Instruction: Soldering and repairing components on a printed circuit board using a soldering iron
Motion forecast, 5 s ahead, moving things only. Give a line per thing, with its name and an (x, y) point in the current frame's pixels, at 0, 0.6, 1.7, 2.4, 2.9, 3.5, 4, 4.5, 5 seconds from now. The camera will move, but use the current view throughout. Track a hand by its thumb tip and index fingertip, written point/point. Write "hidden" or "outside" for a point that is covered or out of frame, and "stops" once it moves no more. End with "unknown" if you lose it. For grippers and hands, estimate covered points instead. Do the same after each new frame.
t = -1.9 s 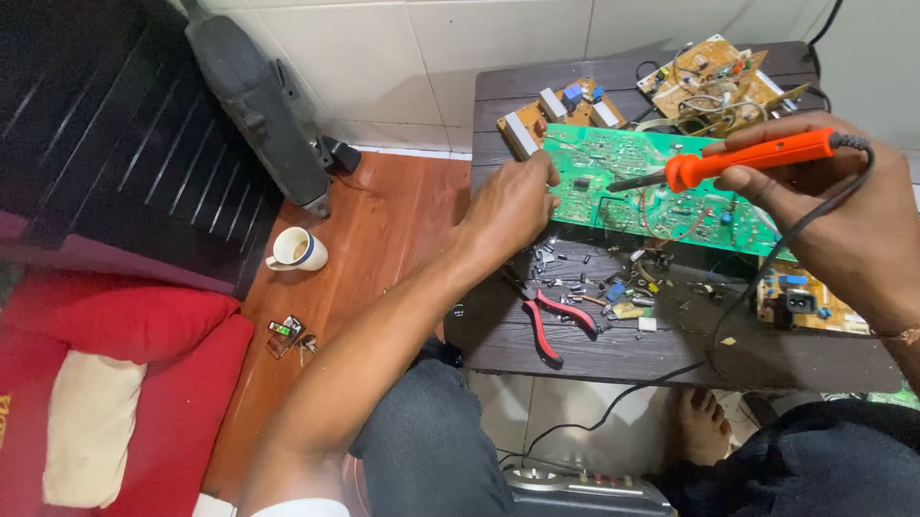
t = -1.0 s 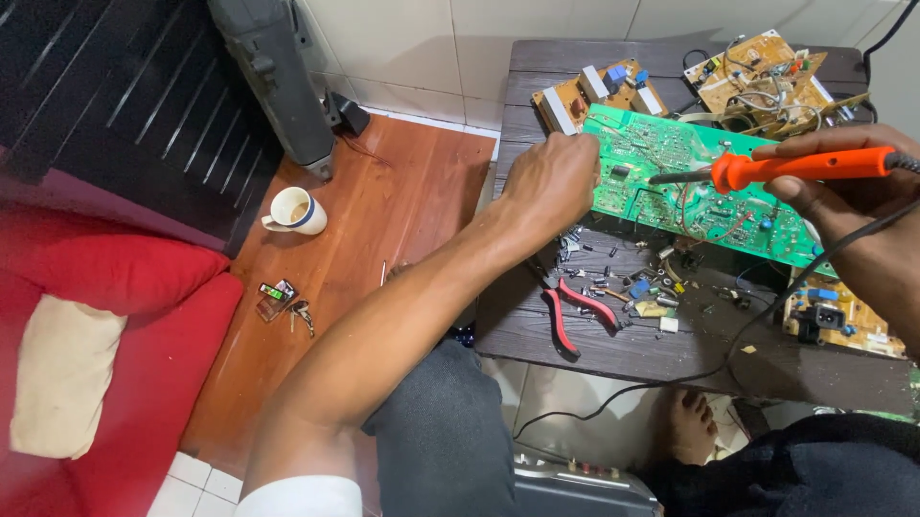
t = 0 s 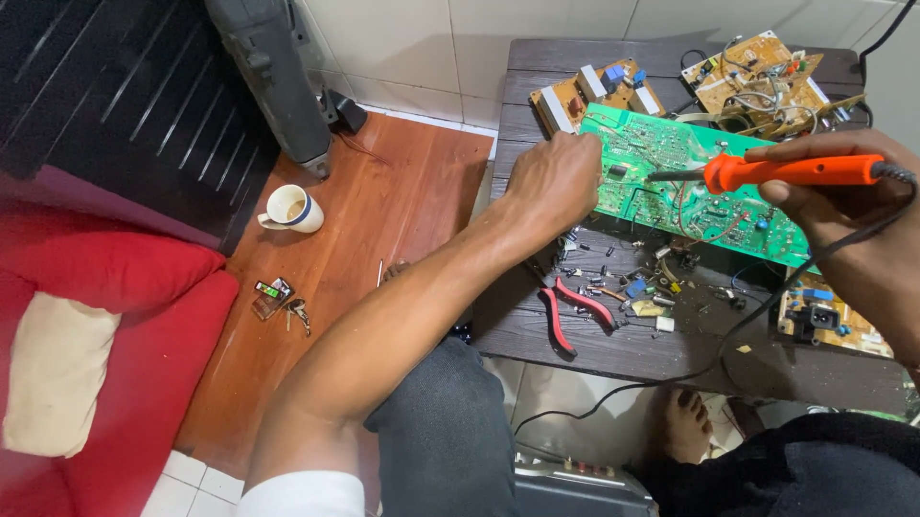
orange soldering iron: (768, 171) (771, 173) (747, 176) (767, 172) (770, 177) (831, 198) (775, 220) (765, 221) (765, 220)
left hand: (575, 176)/(578, 186) (573, 173)/(579, 184) (570, 177)/(569, 190) (529, 179)/(551, 187) (600, 161)/(592, 159) (573, 181)/(572, 179) (567, 183)/(559, 192) stops
right hand: (763, 178)/(773, 156) (765, 181)/(777, 158) (747, 186)/(752, 163) (766, 184)/(777, 153) (768, 183)/(777, 158) (837, 207)/(835, 181) (776, 233)/(774, 209) (764, 231)/(760, 205) (765, 232)/(760, 204)

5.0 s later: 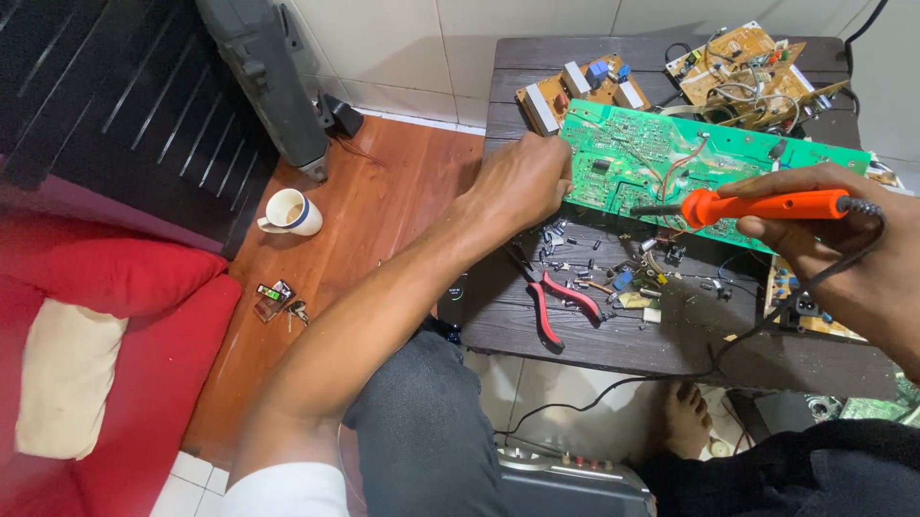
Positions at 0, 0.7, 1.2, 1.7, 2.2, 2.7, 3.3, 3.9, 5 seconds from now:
orange soldering iron: (745, 207) (764, 195) stops
left hand: (557, 180)/(552, 190) (552, 188)/(551, 199) (583, 191)/(565, 203) (579, 191)/(572, 203) (582, 190)/(572, 206) (581, 189)/(573, 210) (590, 188)/(586, 206) (600, 196)/(594, 212) (610, 196)/(600, 209)
right hand: (745, 219)/(740, 191) (757, 203)/(762, 185) stops

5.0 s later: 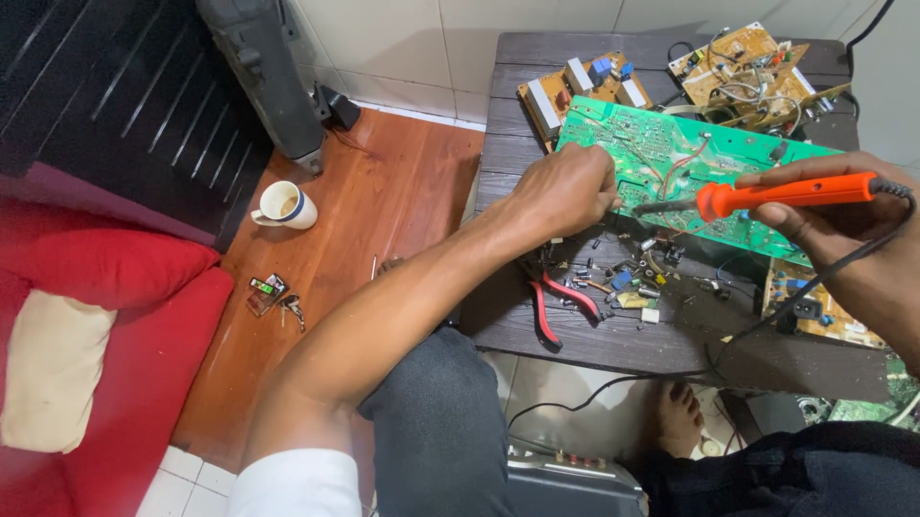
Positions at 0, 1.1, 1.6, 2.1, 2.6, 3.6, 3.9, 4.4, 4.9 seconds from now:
orange soldering iron: (760, 197) (754, 198) (752, 198) (757, 194) (799, 178) outside outside outside (901, 196)
left hand: (610, 195)/(599, 209) (591, 206)/(599, 202) (577, 194)/(593, 214) (589, 200)/(598, 202) (598, 182)/(592, 186) (650, 230)/(652, 213) (662, 240)/(668, 240) (615, 167)/(619, 171) (624, 178)/(635, 149)
right hand: (756, 203)/(761, 182) (754, 210)/(752, 181) (747, 205)/(751, 187) (754, 199)/(759, 181) (802, 188)/(813, 160) outside outside outside (902, 202)/outside

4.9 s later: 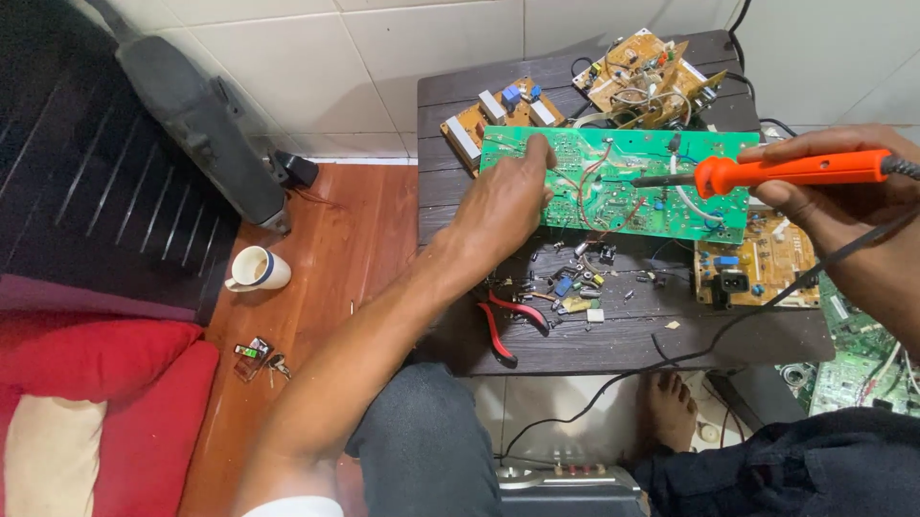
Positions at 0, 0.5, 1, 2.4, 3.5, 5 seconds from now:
orange soldering iron: (760, 174) (748, 174) (738, 179) (729, 188) (737, 181) (767, 156)
left hand: (543, 194)/(544, 167) (540, 187)/(547, 187) (563, 191)/(559, 172) (560, 183)/(552, 189) (549, 183)/(562, 185) (571, 199)/(560, 211)
right hand: (762, 180)/(771, 152) (745, 181)/(753, 159) (737, 188)/(741, 161) (732, 200)/(735, 174) (737, 191)/(742, 166) (807, 161)/(803, 130)

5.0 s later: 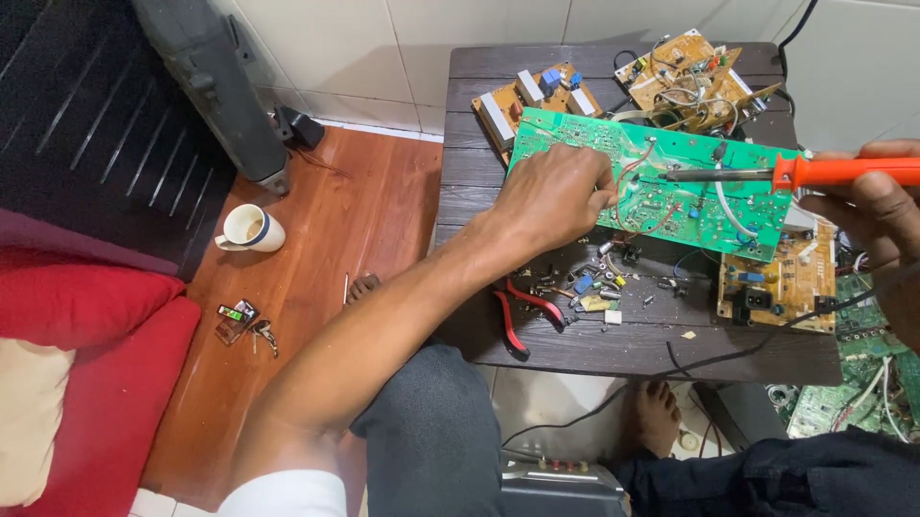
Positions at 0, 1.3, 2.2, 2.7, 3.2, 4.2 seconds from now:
orange soldering iron: (819, 172) (812, 176) (806, 176) (804, 179) (804, 179) (796, 181)
right hand: (863, 182)/(861, 151) (852, 184)/(851, 152) (843, 184)/(842, 154) (840, 188)/(839, 159) (841, 186)/(838, 158) (832, 187)/(831, 162)

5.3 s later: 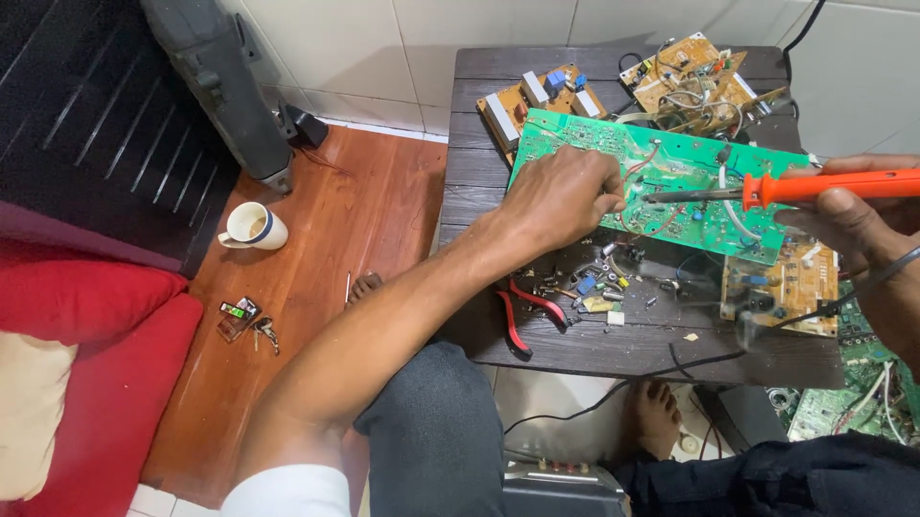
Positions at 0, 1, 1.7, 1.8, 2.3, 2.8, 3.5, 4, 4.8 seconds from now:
orange soldering iron: (795, 188) (793, 188) (814, 187) (817, 186) (808, 191) (807, 191) (799, 196) stops
right hand: (827, 198)/(826, 170) (820, 197)/(821, 168) (811, 186)/(828, 169) (814, 185)/(827, 169) (803, 192)/(820, 173) (806, 194)/(817, 176) (797, 203)/(806, 180) (798, 206)/(809, 176) (804, 200)/(810, 177)

